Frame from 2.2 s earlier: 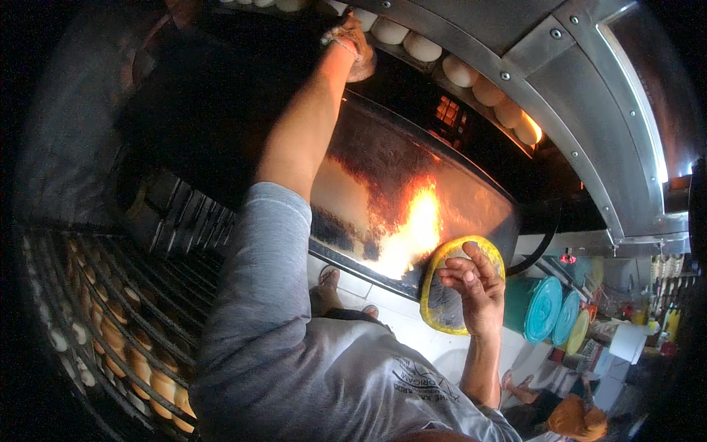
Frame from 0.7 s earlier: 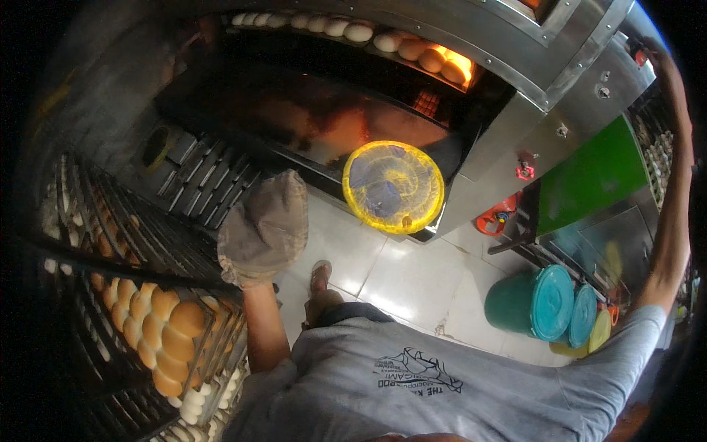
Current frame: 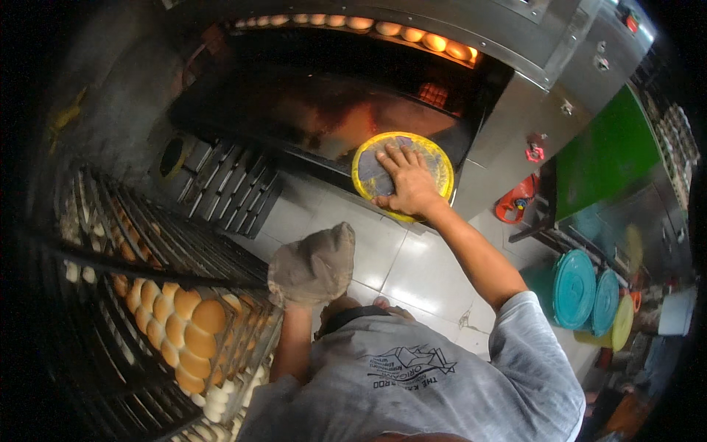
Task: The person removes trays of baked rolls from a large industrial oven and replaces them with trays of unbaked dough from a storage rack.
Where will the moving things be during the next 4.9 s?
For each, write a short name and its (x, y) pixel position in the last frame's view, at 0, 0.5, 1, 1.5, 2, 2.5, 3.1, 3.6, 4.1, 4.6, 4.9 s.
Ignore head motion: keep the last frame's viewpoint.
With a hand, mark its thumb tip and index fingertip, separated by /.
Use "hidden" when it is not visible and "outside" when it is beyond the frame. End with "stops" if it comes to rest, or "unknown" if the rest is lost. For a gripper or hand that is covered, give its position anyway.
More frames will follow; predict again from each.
metal tray of star-cut dough buns: hidden hidden hidden hidden (77, 222) (77, 222) (77, 222) (77, 222) (79, 240) (130, 362) (158, 394)
left hand: (330, 265)/(314, 240) (352, 263)/(354, 242) (321, 292)/(337, 285) (285, 379)/(296, 364) (296, 398)/(298, 389) (305, 394)/(305, 380) (296, 432)/(279, 421) (252, 441)/(239, 438) outside (202, 417)/(175, 426) (218, 439)/outside
right hand: (380, 199)/(383, 151) (371, 190)/(377, 153) (385, 182)/(382, 137) (385, 173)/(393, 142) (376, 169)/(387, 138) (379, 166)/(386, 134) (260, 287)/(260, 273) (94, 236)/(99, 247) (92, 232)/(94, 236) (177, 367)/(183, 376) (222, 398)/(202, 387)

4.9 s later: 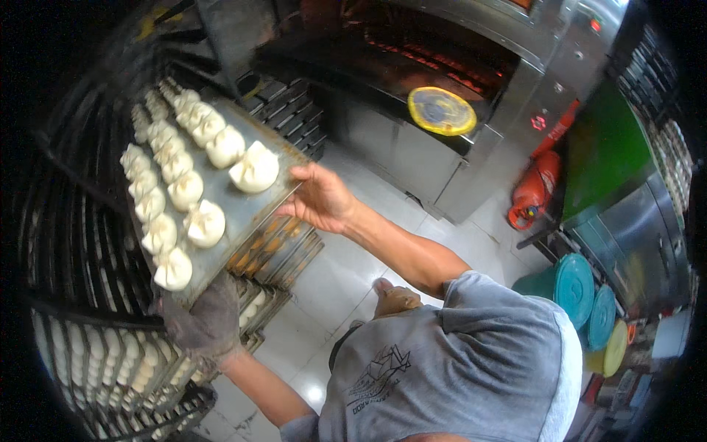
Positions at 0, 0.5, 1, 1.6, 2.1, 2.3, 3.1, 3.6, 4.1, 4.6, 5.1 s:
metal tray of star-cut dough buns: (199, 182) (271, 240) (418, 148) (434, 122) (455, 131) (458, 135) (445, 145) (431, 115) (453, 89) stops
left hand: (220, 274)/(170, 283) (309, 371)/(257, 383) (410, 295)/(362, 285) (394, 220)/(351, 195) (408, 218)/(375, 197) (402, 219)/(372, 201) (407, 223)/(366, 184) (350, 158)/(321, 161) (373, 100)/(360, 100) (447, 380)/(428, 372) outside
right hand: (288, 171)/(265, 171) (417, 266)/(367, 246) (524, 217)/(494, 197) (508, 205)/(487, 192) unknown

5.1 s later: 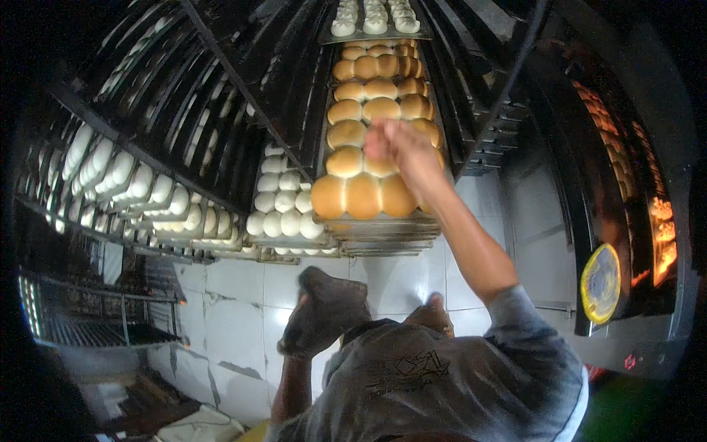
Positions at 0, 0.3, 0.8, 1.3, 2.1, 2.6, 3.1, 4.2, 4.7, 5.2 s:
metal tray of star-cut dough buns: (376, 19) (376, 19) (365, 30) (333, 332) (567, 312) (628, 184) (609, 115) (609, 95) (609, 95) hidden
left hand: (314, 292)/(332, 284) (253, 302)/(262, 288) (237, 283)/(257, 263) (274, 308)/(305, 291) (456, 319)/(463, 303) (586, 173)/(591, 176) (598, 101)/(597, 104) (565, 141)/(567, 123) (417, 284)/(423, 265) (223, 290)/(233, 282)
right hand: (390, 124)/(375, 124) (399, 42)/(391, 44) (397, 55)/(391, 55) (440, 336)/(427, 310) (543, 387)/(548, 357) (614, 249)/(610, 239) (603, 182)/(611, 179) (589, 123)/(592, 121) (465, 265)/(448, 254) (306, 238)/(307, 238)

